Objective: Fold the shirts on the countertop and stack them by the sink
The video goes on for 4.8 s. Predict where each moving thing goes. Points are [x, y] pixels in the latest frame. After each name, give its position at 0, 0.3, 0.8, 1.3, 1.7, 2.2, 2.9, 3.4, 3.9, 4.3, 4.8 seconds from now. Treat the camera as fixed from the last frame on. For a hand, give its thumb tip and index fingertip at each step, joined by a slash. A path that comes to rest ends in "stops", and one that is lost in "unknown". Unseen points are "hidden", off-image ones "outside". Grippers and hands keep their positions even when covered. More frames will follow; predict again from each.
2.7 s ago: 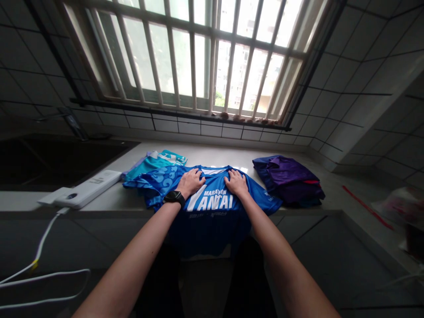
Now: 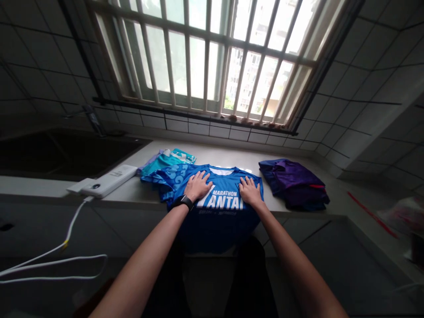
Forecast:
left hand: [211, 182]/[209, 175] [211, 183]/[209, 174] [149, 184]/[141, 175] unknown

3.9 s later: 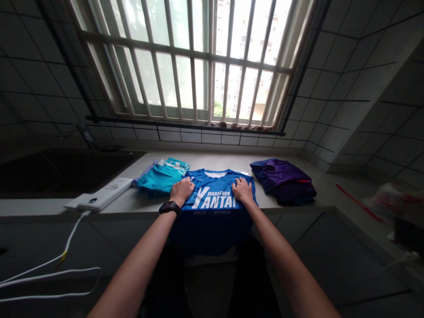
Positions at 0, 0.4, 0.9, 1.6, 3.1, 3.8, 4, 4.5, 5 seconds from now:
blue Yantai Marathon shirt: [213, 204] [214, 204] [214, 204] [211, 197] [217, 190] [216, 193] [217, 188] stops
left hand: [191, 183]/[189, 183] [190, 183]/[189, 184] [191, 182]/[188, 176] [192, 161]/[191, 158] [191, 176]/[195, 177] [184, 197]/[195, 190] [186, 189]/[196, 183] [174, 191]/[182, 191] [195, 194]/[195, 187]
right hand: [233, 183]/[235, 179] [234, 183]/[235, 179] [239, 181]/[237, 179] [241, 170]/[238, 168] unknown

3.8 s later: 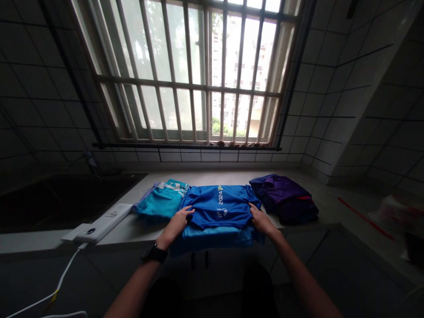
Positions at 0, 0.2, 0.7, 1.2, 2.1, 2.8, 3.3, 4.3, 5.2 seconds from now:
left hand: [185, 220]/[196, 211] [186, 211]/[197, 204] [174, 216]/[182, 215] [195, 216]/[196, 208] [196, 216]/[196, 208] [196, 215]/[196, 207] [196, 215]/[196, 208] [195, 217]/[194, 209] [192, 219]/[193, 210]
right hand: [255, 219]/[246, 213] [251, 210]/[244, 205] [267, 218]/[254, 210] [245, 212]/[248, 204] [246, 211]/[248, 203] [246, 211]/[248, 203] [246, 211]/[248, 203] [244, 209]/[245, 201] [230, 200]/[237, 194]

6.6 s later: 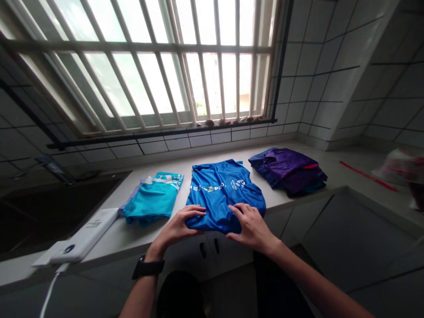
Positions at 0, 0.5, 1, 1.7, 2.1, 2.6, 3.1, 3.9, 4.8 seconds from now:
blue Yantai Marathon shirt: [224, 194] [220, 197] [217, 189] [217, 188] [211, 196] [219, 200] [218, 189] [218, 202] [142, 193]
left hand: [202, 229]/[206, 215] [195, 223]/[193, 220] [197, 176]/[196, 169] [203, 197]/[198, 189] [216, 212]/[204, 205] [195, 232]/[207, 215] [189, 181]/[191, 174] [206, 207]/[205, 197] [149, 195]/[142, 189]
right hand: [229, 223]/[225, 204] [253, 216]/[239, 205] [235, 168]/[229, 159] [228, 187]/[224, 181] [229, 181]/[221, 179] [244, 226]/[224, 217] [244, 176]/[237, 169] [227, 192]/[230, 185] [147, 186]/[143, 176]

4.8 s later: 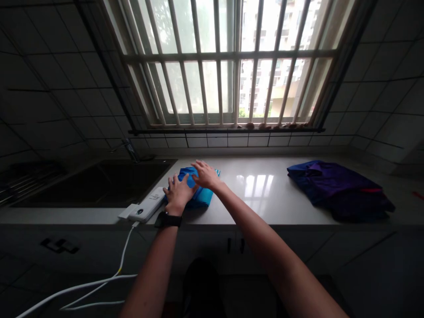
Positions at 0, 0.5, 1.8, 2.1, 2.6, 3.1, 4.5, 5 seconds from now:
purple shirt: [343, 187] [343, 187] [343, 187] [343, 187] [343, 187] [343, 187] [307, 148] [247, 194]
left hand: [195, 184]/[189, 178] [199, 189]/[195, 185] [209, 184]/[205, 179] [209, 181]/[203, 176] [236, 196]/[234, 194] stops

